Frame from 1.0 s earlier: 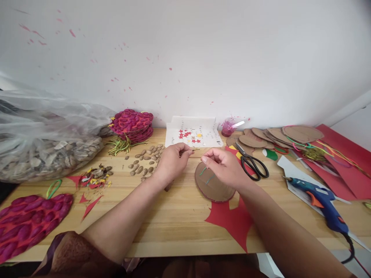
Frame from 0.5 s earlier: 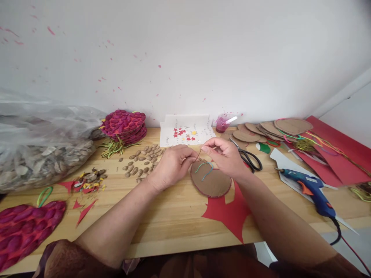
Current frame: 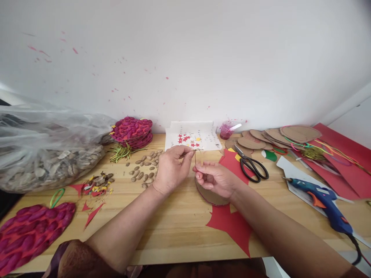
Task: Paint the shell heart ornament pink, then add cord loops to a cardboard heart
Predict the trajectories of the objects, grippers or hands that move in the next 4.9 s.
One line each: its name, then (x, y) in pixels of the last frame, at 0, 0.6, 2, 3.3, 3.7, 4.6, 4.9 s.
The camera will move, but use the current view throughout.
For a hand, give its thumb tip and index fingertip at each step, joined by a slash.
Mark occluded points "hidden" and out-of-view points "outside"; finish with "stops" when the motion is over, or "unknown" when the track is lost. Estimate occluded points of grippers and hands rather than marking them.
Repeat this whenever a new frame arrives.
thin yellow and brown twisted cord: (195, 155) (194, 155) (199, 156) (201, 159) (197, 158) (208, 171) (206, 164)
left hand: (190, 153)/(193, 155) (189, 153)/(191, 154) (195, 156)/(196, 159) (193, 157)/(195, 160) (190, 156)/(191, 160) (201, 167)/(203, 170) (200, 160)/(200, 163)
right hand: (197, 168)/(197, 172) (200, 166)/(201, 172) (201, 162)/(202, 165) (198, 167)/(202, 169) (196, 165)/(202, 168) (203, 159)/(207, 163) (200, 164)/(202, 166)

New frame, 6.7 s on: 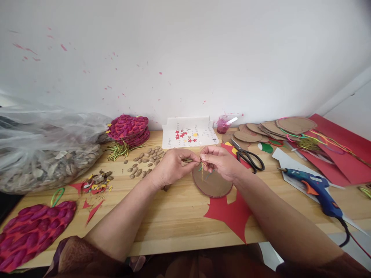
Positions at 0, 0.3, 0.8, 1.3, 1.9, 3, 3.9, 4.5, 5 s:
thin yellow and brown twisted cord: (202, 164) (202, 164) (201, 163) (203, 163) (205, 163) (193, 160) (198, 166) (198, 158) (194, 153)
left hand: (196, 163)/(199, 164) (196, 162)/(200, 163) (196, 161)/(199, 165) (197, 162)/(201, 165) (200, 163)/(202, 164) (187, 160)/(189, 165) (195, 167)/(194, 168) (194, 159)/(188, 159) (191, 153)/(187, 154)

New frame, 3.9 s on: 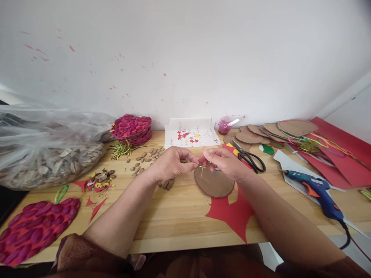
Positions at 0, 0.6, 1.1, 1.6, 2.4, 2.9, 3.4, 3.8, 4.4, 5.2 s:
thin yellow and brown twisted cord: (201, 166) (200, 159) (196, 154) (194, 154) (197, 155) (198, 156) (199, 151) (197, 150) (201, 150) (196, 150)
left hand: (198, 167)/(196, 167) (197, 159)/(191, 159) (193, 153)/(189, 154) (192, 155)/(189, 155) (201, 156)/(195, 158) (202, 158)/(196, 156) (198, 156)/(194, 157) (200, 153)/(192, 155) (200, 157)/(194, 157) (197, 153)/(192, 154)
right hand: (202, 152)/(200, 164) (202, 155)/(205, 158) (203, 157)/(203, 159) (202, 162)/(201, 164) (199, 155)/(199, 154) (200, 154)/(202, 158) (208, 145)/(209, 145) (199, 154)/(200, 157) (202, 151)/(206, 152) (202, 153)/(201, 146)

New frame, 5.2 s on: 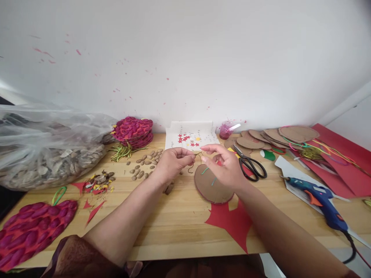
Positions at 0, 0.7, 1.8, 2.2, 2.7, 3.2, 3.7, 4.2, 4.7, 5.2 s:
thin yellow and brown twisted cord: (197, 154) (197, 164) (197, 164) (197, 156) (197, 155) (200, 165) (199, 155) (196, 155) (202, 165) (199, 156)
left hand: (198, 158)/(193, 158) (204, 161)/(198, 165) (203, 164)/(198, 165) (202, 157)/(195, 160) (198, 155)/(192, 156) (197, 166)/(197, 169) (198, 153)/(194, 156) (188, 157)/(191, 159) (195, 168)/(197, 173) (195, 156)/(194, 158)
right hand: (203, 158)/(202, 150) (204, 159)/(200, 161) (205, 159)/(201, 163) (201, 159)/(203, 161) (196, 168)/(196, 171) (204, 160)/(204, 162) (196, 164)/(200, 168) (198, 162)/(201, 165) (204, 158)/(206, 161) (196, 165)/(202, 168)

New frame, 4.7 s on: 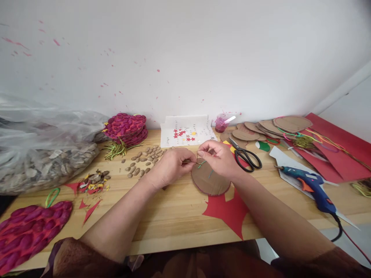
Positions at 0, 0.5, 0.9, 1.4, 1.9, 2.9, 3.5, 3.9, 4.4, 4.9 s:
thin yellow and brown twisted cord: (198, 159) (195, 150) (193, 153) (199, 162) (199, 151) (194, 152) (193, 160) (200, 159) stops
left hand: (191, 163)/(194, 167) (191, 151)/(190, 152) (184, 154)/(188, 157) (195, 163)/(195, 167) (194, 151)/(193, 153) (187, 153)/(190, 156) (188, 159)/(190, 163) (194, 157)/(195, 159) stops
right hand: (200, 152)/(201, 155) (191, 159)/(198, 162) (194, 159)/(195, 161) (197, 156)/(200, 158) (194, 157)/(198, 159) (192, 157)/(197, 160) (197, 158)/(197, 162) (197, 160)/(200, 160) stops

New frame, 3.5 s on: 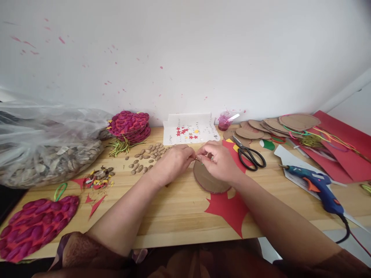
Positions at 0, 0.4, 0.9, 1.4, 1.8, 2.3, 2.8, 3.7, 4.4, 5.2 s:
thin yellow and brown twisted cord: (196, 158) (203, 157) (203, 154) (203, 156) (200, 155) (198, 149) (195, 151) (195, 151) (198, 154) (200, 155)
left hand: (190, 156)/(193, 160) (197, 154)/(197, 157) (199, 153)/(197, 155) (198, 153)/(196, 157) (195, 152)/(194, 156) (195, 151)/(192, 155) (195, 152)/(193, 155) (197, 150)/(194, 153) (194, 156)/(195, 159) (194, 151)/(195, 153)
right hand: (200, 155)/(199, 160) (200, 158)/(203, 157) (200, 160)/(203, 160) (198, 158)/(201, 159) (196, 157)/(198, 156) (206, 148)/(207, 149) (197, 152)/(196, 146) (199, 155)/(198, 159) (202, 154)/(200, 157) (197, 160)/(200, 158)

